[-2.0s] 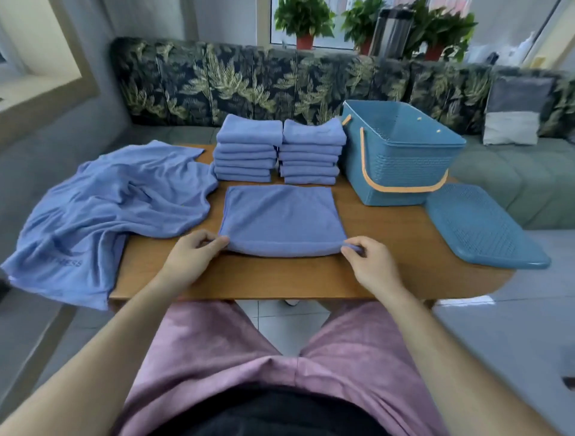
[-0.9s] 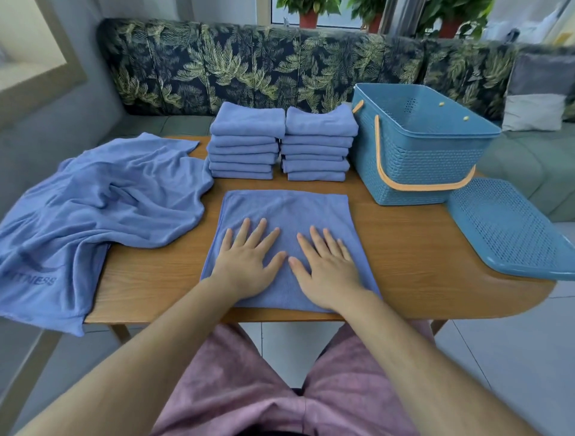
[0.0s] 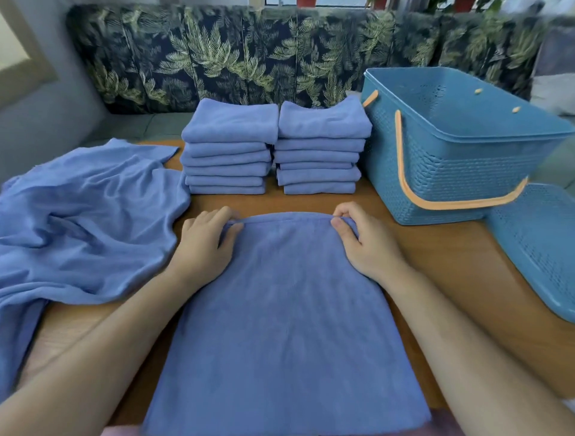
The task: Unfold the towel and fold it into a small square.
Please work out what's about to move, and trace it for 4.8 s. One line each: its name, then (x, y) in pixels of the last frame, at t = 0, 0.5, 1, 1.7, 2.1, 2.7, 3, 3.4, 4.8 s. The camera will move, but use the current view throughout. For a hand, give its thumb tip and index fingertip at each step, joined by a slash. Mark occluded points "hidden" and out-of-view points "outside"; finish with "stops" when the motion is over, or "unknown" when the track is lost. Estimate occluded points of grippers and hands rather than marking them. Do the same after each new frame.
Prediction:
blue microfiber towel: (287, 315) (288, 299) (287, 299) (287, 297) (286, 301) (288, 286) (283, 285) (280, 258) (277, 254)
left hand: (238, 225)/(239, 226) (222, 219)/(235, 222) (227, 238)/(215, 235) (215, 219)/(211, 213) (217, 224)/(216, 221) (209, 204)/(205, 205) (209, 201)/(200, 201) (203, 170)/(201, 169) (262, 248)/(262, 232)
right hand: (335, 220)/(335, 220) (338, 219)/(331, 219) (331, 232)/(350, 229) (342, 211)/(350, 214) (339, 217)/(343, 218) (352, 201)/(350, 199) (351, 201)/(346, 198) (361, 174)/(353, 172) (303, 239)/(300, 215)

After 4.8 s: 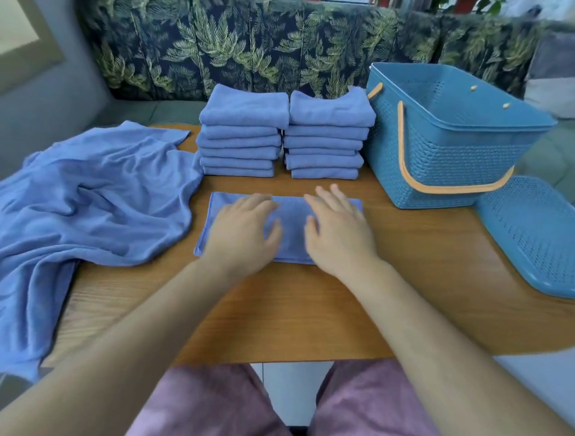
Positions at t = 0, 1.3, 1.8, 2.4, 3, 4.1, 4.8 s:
blue microfiber towel: (287, 228) (294, 249) (299, 245) (299, 247) (297, 254) (293, 224) (290, 221)
left hand: (275, 221)/(274, 208) (283, 235)/(286, 226) (262, 266)/(274, 244) (260, 316)/(260, 302) (257, 310)/(254, 303) (263, 190)/(259, 193) (280, 217)/(282, 198)
right hand: (312, 214)/(309, 194) (289, 232)/(284, 219) (335, 249)/(327, 236) (340, 315)/(329, 302) (337, 326)/(331, 310) (323, 194)/(323, 187) (308, 221)/(304, 201)

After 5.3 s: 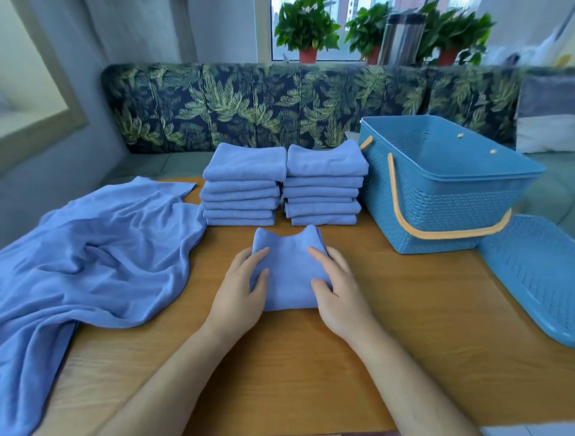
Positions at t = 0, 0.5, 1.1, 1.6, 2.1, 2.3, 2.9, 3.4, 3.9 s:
blue microfiber towel: (288, 269) (252, 140) (246, 147) (244, 151) stops
blue Yoga Fitness towel: (90, 265) (90, 265) (90, 265) (90, 265) (90, 265) (69, 283) (97, 281) (53, 286) (51, 277)
left hand: (265, 270)/(266, 249) (218, 146)/(225, 122) (239, 153)/(242, 150) (219, 186)/(227, 179) (145, 300)/(139, 284) (156, 287)/(152, 291) (102, 245)/(97, 253) (36, 192)/(29, 210) (35, 170)/(36, 188)
right hand: (318, 279)/(308, 249) (277, 144)/(275, 118) (250, 162)/(247, 145) (227, 211)/(225, 180) (146, 281)/(142, 262) (163, 281)/(155, 269) (191, 271)/(197, 273) (140, 285)/(144, 284) (158, 237)/(170, 236)

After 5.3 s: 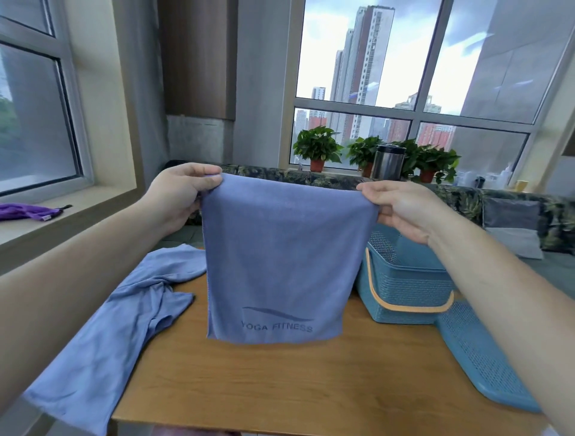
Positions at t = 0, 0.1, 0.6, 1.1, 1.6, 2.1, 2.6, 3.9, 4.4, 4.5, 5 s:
blue Yoga Fitness towel: (280, 256) (284, 256) (290, 294) (290, 253) (281, 326) (279, 336) (283, 351) (282, 353) (282, 350) stops
left hand: (223, 180)/(222, 174) (225, 191)/(221, 176) (238, 201)/(229, 209) (234, 230)/(233, 231) (229, 345)/(228, 347) (249, 332)/(242, 343) (284, 355)/(281, 333) (273, 314)/(263, 309) (272, 317)/(264, 313) (266, 316)/(256, 312) (246, 300)/(244, 302)
right hand: (362, 194)/(357, 191) (369, 203)/(362, 189) (366, 213)/(361, 216) (353, 247)/(348, 244) (340, 361)/(335, 355) (317, 344)/(317, 348) (293, 353)/(299, 334) (299, 315)/(308, 315) (304, 308)/(309, 307) (302, 306)/(313, 307) (323, 307)/(327, 305)

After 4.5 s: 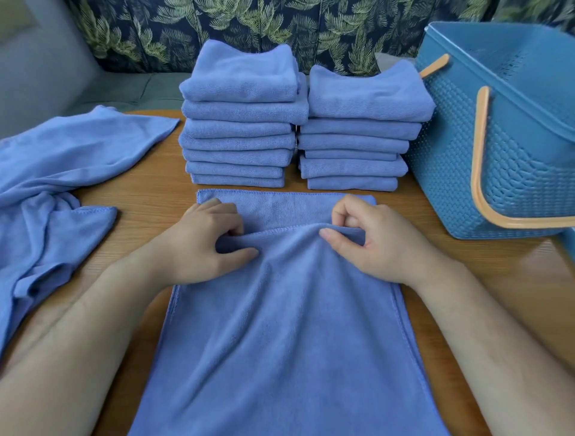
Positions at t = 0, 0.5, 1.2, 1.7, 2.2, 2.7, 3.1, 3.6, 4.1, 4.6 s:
blue Yoga Fitness towel: (287, 315) (287, 309) (291, 291) (289, 288) (288, 281) (290, 274) (292, 274) (325, 89) (309, 347) (301, 343)
left hand: (253, 250)/(233, 244) (209, 225)/(208, 226) (209, 200)/(207, 198) (203, 191)/(198, 192) (203, 182)/(192, 183) (197, 189)/(195, 196) (155, 154)/(156, 172) outside (157, 349)/(152, 362) (172, 294)/(172, 305)
right hand: (323, 231)/(344, 230) (360, 221)/(369, 219) (371, 196)/(380, 205) (371, 188)/(374, 191) (373, 185)/(375, 187) (377, 205)/(389, 189) (441, 188)/(436, 181) outside (461, 392)/(469, 405) (437, 320)/(434, 317)

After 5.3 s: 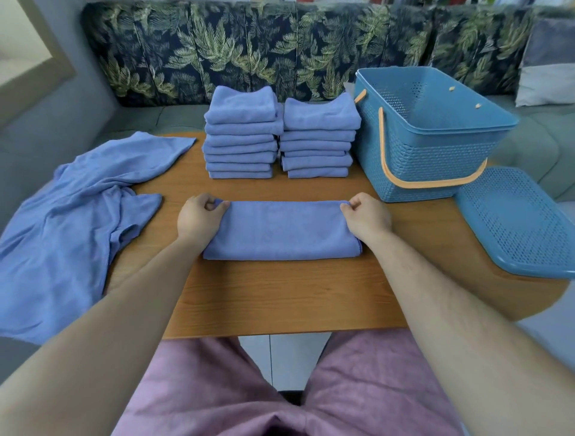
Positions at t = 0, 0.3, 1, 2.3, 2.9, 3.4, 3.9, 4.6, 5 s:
blue Yoga Fitness towel: (283, 230) (283, 231) (283, 228) (286, 237) (287, 231) (284, 250) (280, 267) (279, 239) (278, 238)
left hand: (226, 200)/(219, 210) (226, 201)/(218, 211) (265, 218)/(266, 205) (274, 228)/(275, 223) (250, 276)/(251, 275) (255, 335)/(250, 301) (244, 308)/(247, 305) (248, 227)/(252, 222) (271, 252)/(268, 228)
right hand: (345, 202)/(350, 210) (345, 203)/(350, 210) (307, 212)/(308, 197) (302, 235)/(299, 229) (306, 302)/(311, 286) (311, 338)/(313, 308) (325, 310)/(320, 298) (303, 213)/(301, 208) (288, 249)/(291, 227)

